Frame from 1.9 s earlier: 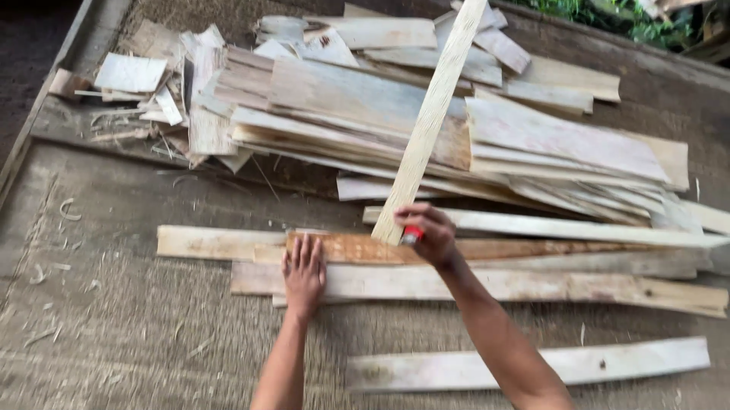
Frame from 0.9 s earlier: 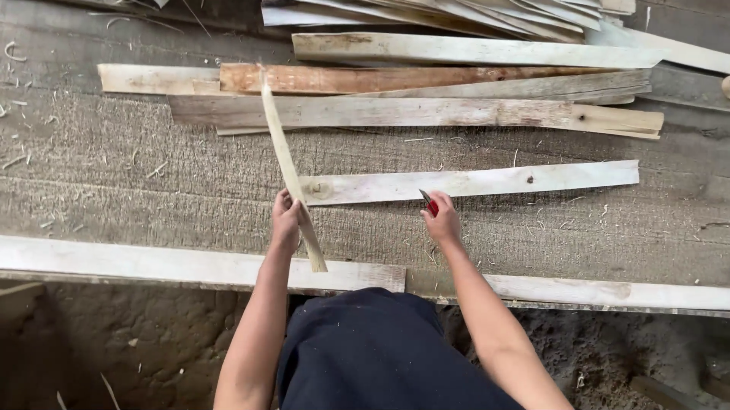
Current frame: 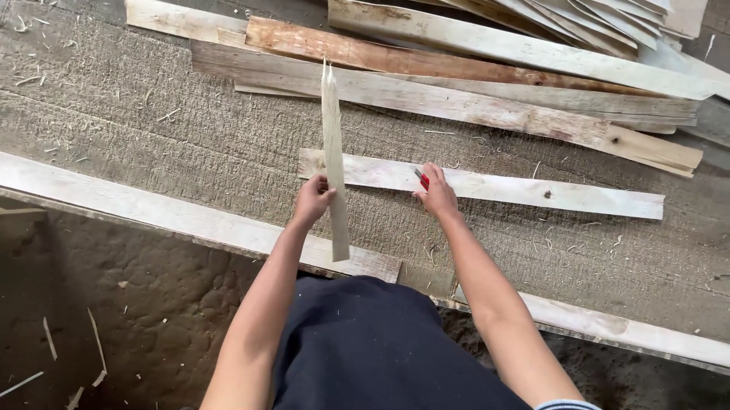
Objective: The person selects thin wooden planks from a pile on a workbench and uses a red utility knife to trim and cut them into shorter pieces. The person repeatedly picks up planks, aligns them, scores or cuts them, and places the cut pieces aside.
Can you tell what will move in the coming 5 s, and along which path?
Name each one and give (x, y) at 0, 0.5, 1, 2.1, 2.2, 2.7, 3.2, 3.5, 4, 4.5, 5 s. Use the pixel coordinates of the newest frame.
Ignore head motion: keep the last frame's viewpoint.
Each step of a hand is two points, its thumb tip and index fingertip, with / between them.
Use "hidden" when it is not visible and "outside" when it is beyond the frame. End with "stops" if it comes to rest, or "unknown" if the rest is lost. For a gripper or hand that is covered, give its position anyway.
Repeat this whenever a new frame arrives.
red utility knife: (423, 180) (433, 187) (426, 187) (371, 214) (370, 213) (372, 211) (373, 210) (373, 211) (370, 191) (365, 180) (363, 182)
narrow pointed wooden strip: (334, 163) (352, 165) (350, 165) (354, 162) stops
left hand: (338, 190)/(333, 180) (347, 189)/(344, 178) (347, 188)/(344, 176) (353, 193)/(354, 168) stops
right hand: (414, 196)/(422, 167) (428, 202)/(429, 179) (427, 209)/(422, 177) (355, 216)/(360, 216) (355, 216)/(359, 217) (357, 216)/(362, 216) (357, 215)/(363, 215) (356, 215)/(361, 215) (362, 197)/(362, 203) (359, 186)/(361, 191) (355, 188)/(356, 196)

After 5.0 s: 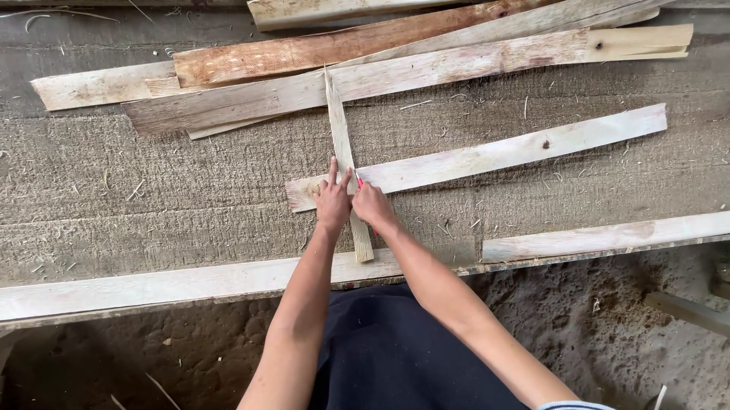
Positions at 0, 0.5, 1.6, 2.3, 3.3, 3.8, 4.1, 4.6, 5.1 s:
red utility knife: (360, 184) (372, 207) (363, 219) (367, 194) (359, 186) (367, 221) (369, 201) (360, 181) (359, 185)
right hand: (355, 195)/(358, 200) (354, 224)/(369, 216) (352, 235)/(364, 219) (363, 206)/(365, 209) (354, 202)/(358, 204) (365, 232)/(367, 237) (365, 213)/(367, 217) (356, 193)/(359, 195) (356, 202)/(361, 199)

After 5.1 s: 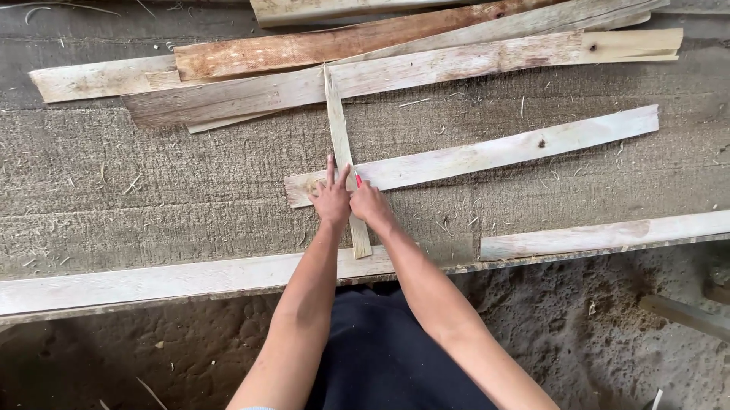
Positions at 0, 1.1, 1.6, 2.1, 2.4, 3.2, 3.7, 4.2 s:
red utility knife: (358, 181) (360, 177) (358, 179) (364, 207) (371, 221) (398, 168) (403, 129) (393, 141)
narrow pointed wooden strip: (343, 161) (343, 162) (345, 162) (344, 160) (344, 159) (390, 99) (388, 46) (388, 46)
left hand: (351, 194)/(348, 166) (352, 194)/(348, 165) (351, 193)/(349, 165) (351, 193)/(348, 165) (353, 193)/(348, 164) (343, 194)/(335, 169) (352, 202)/(343, 171) (356, 215)/(355, 179)
right hand: (356, 198)/(359, 196) (362, 190)/(363, 196) (353, 195)/(361, 194) (365, 222)/(369, 216) (366, 227)/(369, 231) (379, 162)/(390, 165) (393, 150)/(408, 133) (400, 204)/(390, 169)

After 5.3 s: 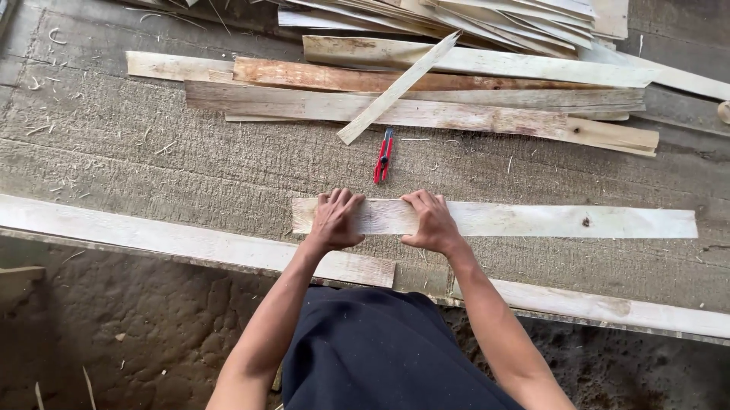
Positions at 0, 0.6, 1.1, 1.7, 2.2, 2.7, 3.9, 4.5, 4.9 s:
long whitish plank with a dark knot: (494, 220) (498, 219) (500, 211) (482, 215) (521, 223) (552, 201) (538, 186) (531, 183) (531, 183)
short pale wood piece: hidden hidden hidden hidden hidden (330, 207) (303, 209) (300, 183) (298, 175)
left hand: (359, 238)/(362, 200) (369, 231)/(377, 191) (392, 213)/(394, 169) (360, 217)/(375, 179) (357, 219)/(378, 196) (353, 230)/(368, 196) (328, 225)/(323, 190) (326, 199)/(318, 161) (322, 186)/(315, 159)
right hand: (403, 242)/(402, 201) (415, 236)/(417, 196) (422, 221)/(424, 170) (407, 225)/(395, 186) (409, 230)/(394, 200) (416, 232)/(398, 207) (435, 172)/(433, 141) (370, 169)/(390, 161) (372, 191)/(381, 188)

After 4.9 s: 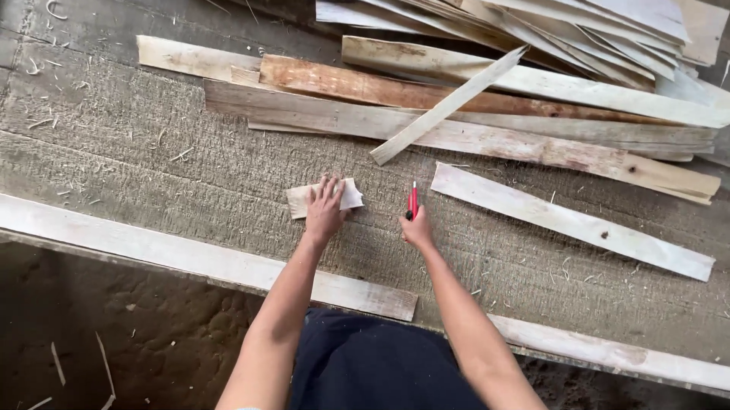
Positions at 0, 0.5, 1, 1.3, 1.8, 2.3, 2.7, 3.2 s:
red utility knife: (413, 203) (407, 258) (400, 286) (370, 292) (325, 251) (300, 240) (296, 232) (292, 234)
short pale wood piece: (324, 198) (332, 239) (304, 263) (257, 280) (260, 239) (268, 229) stops
left hand: (349, 212)/(344, 182) (352, 256)/(354, 230) (328, 276)/(325, 246) (286, 293)/(280, 261) (284, 255)/(283, 226) (293, 240)/(290, 214) (295, 239)/(289, 211) (294, 235)/(290, 208)
right hand: (400, 218)/(409, 214) (399, 259)/(398, 256) (397, 292)/(396, 286) (372, 295)/(370, 286) (329, 254)/(330, 256) (303, 246)/(311, 248) (300, 242)/(308, 242) (304, 240)/(307, 237)

